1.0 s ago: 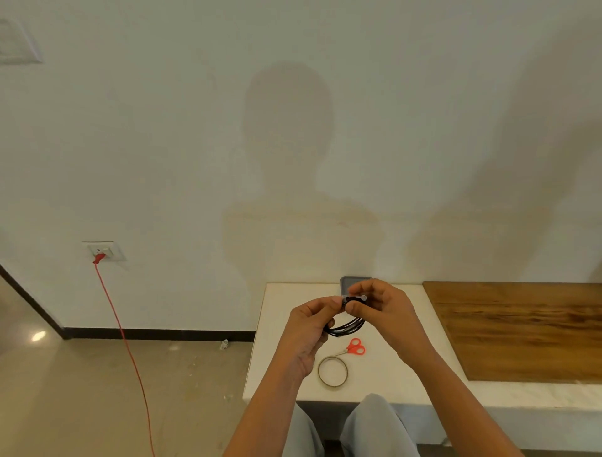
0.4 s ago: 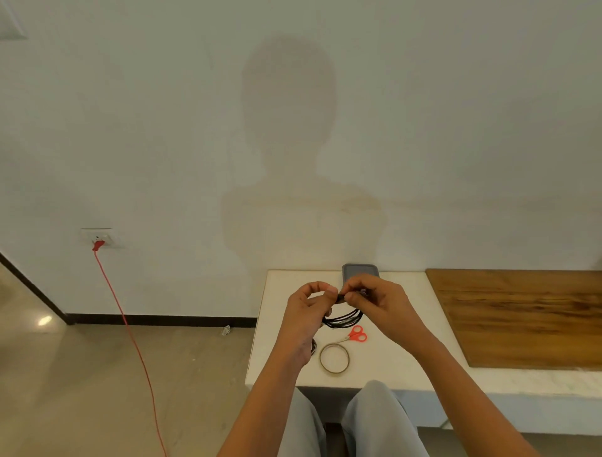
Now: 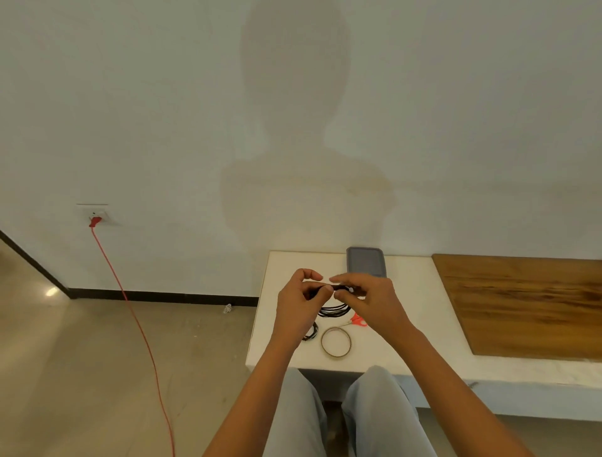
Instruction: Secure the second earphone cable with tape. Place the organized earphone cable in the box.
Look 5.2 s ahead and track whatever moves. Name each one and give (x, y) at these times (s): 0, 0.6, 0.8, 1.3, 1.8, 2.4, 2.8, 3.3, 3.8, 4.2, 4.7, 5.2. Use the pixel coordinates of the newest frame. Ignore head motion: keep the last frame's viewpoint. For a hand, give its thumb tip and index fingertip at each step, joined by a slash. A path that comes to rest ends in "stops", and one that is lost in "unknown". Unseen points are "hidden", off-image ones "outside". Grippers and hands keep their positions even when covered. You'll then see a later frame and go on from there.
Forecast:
small coiled black earphone cable: (332, 302) (315, 291) (308, 289) (305, 285) (310, 278) (310, 278) (310, 278) (310, 278) (308, 287) (351, 267) (353, 279) (353, 279)
larger coiled black earphone cable: (309, 330) (309, 330) (309, 330) (309, 330) (309, 330) (309, 330) (309, 330) (309, 330) (309, 330) (309, 330) (309, 330) (318, 313)
gray square lid: (366, 262) (366, 262) (366, 262) (366, 262) (364, 258) (359, 267) (395, 274) (385, 274) stops
left hand: (329, 286)/(321, 280) (309, 292)/(301, 290) (301, 294)/(298, 286) (298, 290)/(295, 287) (329, 283)/(328, 279) (337, 286)/(336, 287) (333, 290)/(330, 291) (309, 289)/(309, 285) (295, 306)/(290, 299) (306, 310)/(304, 303) (295, 304)/(303, 299) (292, 296)/(298, 294)
right hand: (336, 289)/(330, 280) (320, 289)/(315, 288) (321, 294)/(314, 289) (315, 294)/(315, 285) (350, 271)/(359, 256) (345, 281)/(351, 267) (413, 285)/(414, 285) (385, 273)/(384, 268) (321, 292)/(317, 294) (359, 272)/(360, 275) (319, 290)/(323, 293) (328, 294)/(324, 294)

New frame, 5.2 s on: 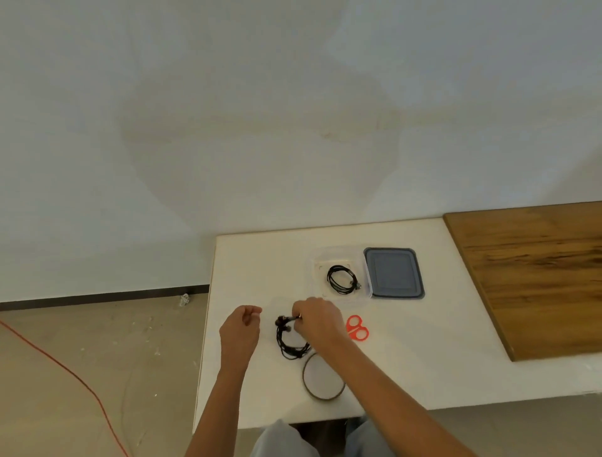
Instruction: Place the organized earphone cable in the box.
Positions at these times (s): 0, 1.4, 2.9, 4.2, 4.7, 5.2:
larger coiled black earphone cable: (293, 338) (343, 274) hidden hidden hidden hidden
gray square lid: (394, 273) (400, 253) (342, 273) (333, 248) stops
clear plastic box: (339, 273) (339, 273) (343, 284) (333, 257) stops
red-handled scissors: (353, 330) (353, 330) (353, 330) (348, 336) (407, 290) (391, 255)
left hand: (252, 314)/(262, 309) (314, 295)/(311, 280) (308, 256)/(315, 268) (303, 297)/(303, 305) (308, 317)/(306, 322) (302, 317)/(301, 322)
right hand: (307, 310)/(300, 307) (398, 258)/(409, 248) (373, 249)/(361, 268) (356, 343)/(342, 321) (407, 298)/(410, 295) (391, 262)/(400, 257)

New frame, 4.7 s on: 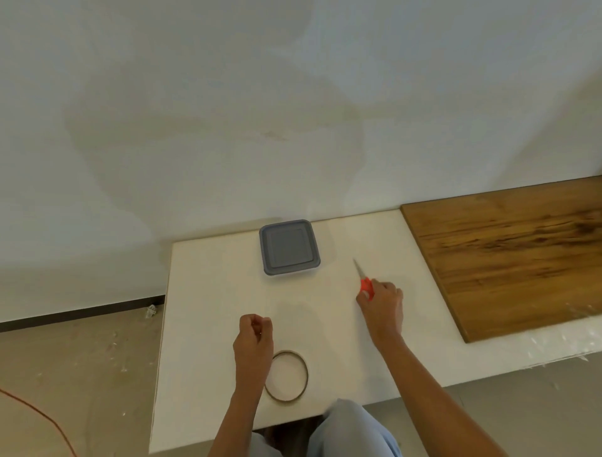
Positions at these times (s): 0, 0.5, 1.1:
red-handled scissors: (365, 283) (349, 249) (353, 250)
thin roll of tape: (286, 376) (286, 376) (315, 323)
left hand: (266, 320)/(264, 325) (260, 319)/(260, 325) (263, 331)/(267, 338)
right hand: (367, 291)/(370, 287) (350, 256)/(359, 251) (340, 312)/(337, 304)

